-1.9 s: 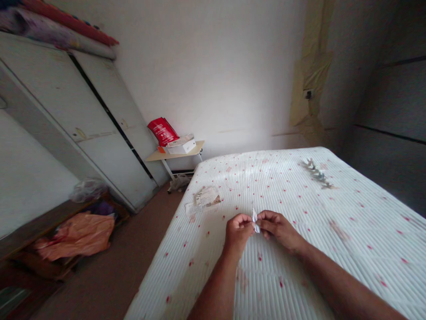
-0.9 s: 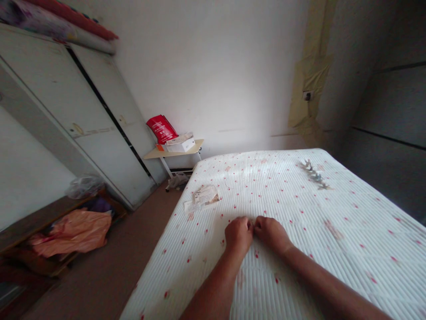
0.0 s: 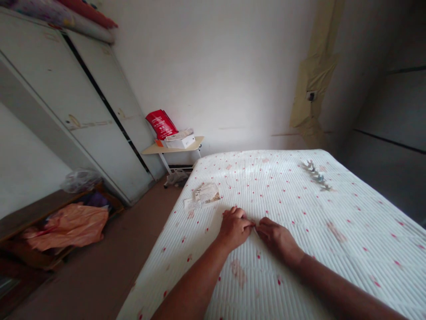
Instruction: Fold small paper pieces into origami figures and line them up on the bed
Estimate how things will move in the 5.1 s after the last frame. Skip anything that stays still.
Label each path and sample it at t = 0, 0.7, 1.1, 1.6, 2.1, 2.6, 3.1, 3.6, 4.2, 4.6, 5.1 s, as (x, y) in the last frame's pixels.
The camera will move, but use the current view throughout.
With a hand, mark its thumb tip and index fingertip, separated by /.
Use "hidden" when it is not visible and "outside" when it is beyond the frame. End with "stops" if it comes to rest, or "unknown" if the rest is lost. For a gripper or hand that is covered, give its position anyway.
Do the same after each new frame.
small white folded paper piece: hidden (257, 230) (256, 225) (256, 228) (256, 227) (256, 229) (255, 226) (255, 228) (256, 229) (256, 228) (254, 220)
right hand: (260, 229)/(259, 238) (265, 239)/(263, 247) (262, 233)/(254, 236) (263, 238)/(258, 245) (264, 233)/(257, 236) (264, 242)/(263, 251) (262, 233)/(254, 234) (263, 239)/(260, 245) (262, 243)/(257, 244) (263, 244)/(257, 245) (267, 229)/(267, 229)

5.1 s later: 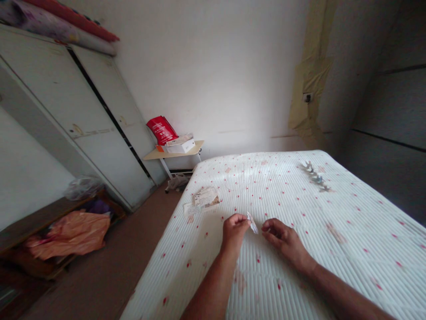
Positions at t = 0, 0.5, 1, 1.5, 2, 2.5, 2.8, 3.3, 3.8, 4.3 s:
left hand: (250, 222)/(249, 223) (254, 225)/(253, 226) (256, 226)/(254, 227) (256, 226)/(254, 227) (255, 228)/(255, 231) (255, 226)/(255, 229) (255, 227)/(254, 226) (256, 228)/(256, 227) stops
right hand: (266, 232)/(265, 232) (258, 229)/(258, 223) (259, 229)/(261, 231) (259, 229)/(261, 231) (258, 227)/(261, 231) (261, 222)/(260, 228) (260, 224)/(259, 228) (259, 225)/(254, 225) (259, 225)/(255, 223) (259, 228)/(257, 227)

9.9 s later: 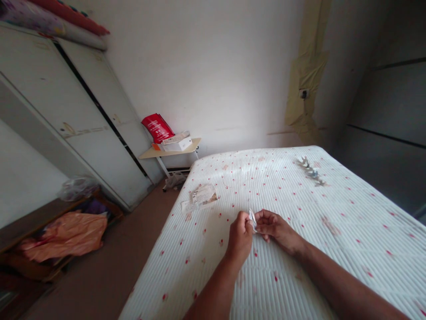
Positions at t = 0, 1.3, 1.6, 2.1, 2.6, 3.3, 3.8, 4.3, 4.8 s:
right hand: (256, 228)/(255, 222) (257, 221)/(257, 225) (256, 224)/(258, 225) (258, 225)/(259, 224) (259, 224)/(260, 223) (257, 221)/(260, 223) (260, 218)/(262, 220) (260, 221)/(260, 217) (260, 217)/(261, 222)

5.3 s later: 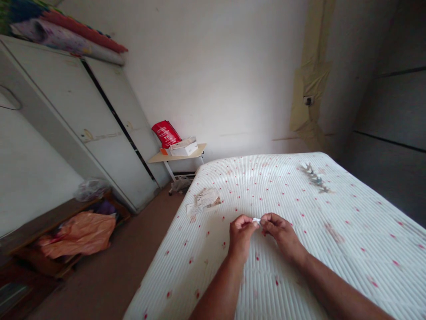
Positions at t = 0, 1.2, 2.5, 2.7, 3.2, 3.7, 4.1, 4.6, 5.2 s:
right hand: (263, 220)/(262, 226) (261, 223)/(264, 229) (260, 225)/(260, 230) (260, 227)/(259, 230) (260, 227)/(260, 231) (258, 226)/(260, 231) (258, 229)/(257, 227) (259, 228)/(261, 228) (261, 220)/(259, 229)

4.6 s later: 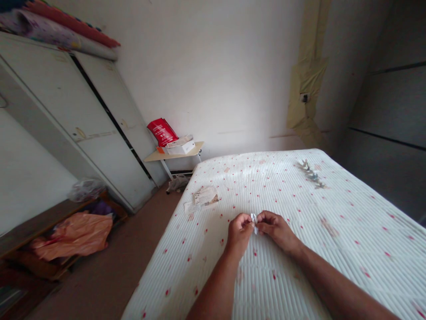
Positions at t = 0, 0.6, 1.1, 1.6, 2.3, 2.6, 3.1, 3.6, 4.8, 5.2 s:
right hand: (257, 225)/(258, 225) (259, 216)/(256, 226) (255, 224)/(258, 226) (255, 223)/(258, 228) (255, 222)/(259, 229) (255, 223)/(260, 231) (254, 222)/(259, 229) (256, 221)/(260, 228) (255, 222)/(258, 227) (257, 227)/(259, 232)

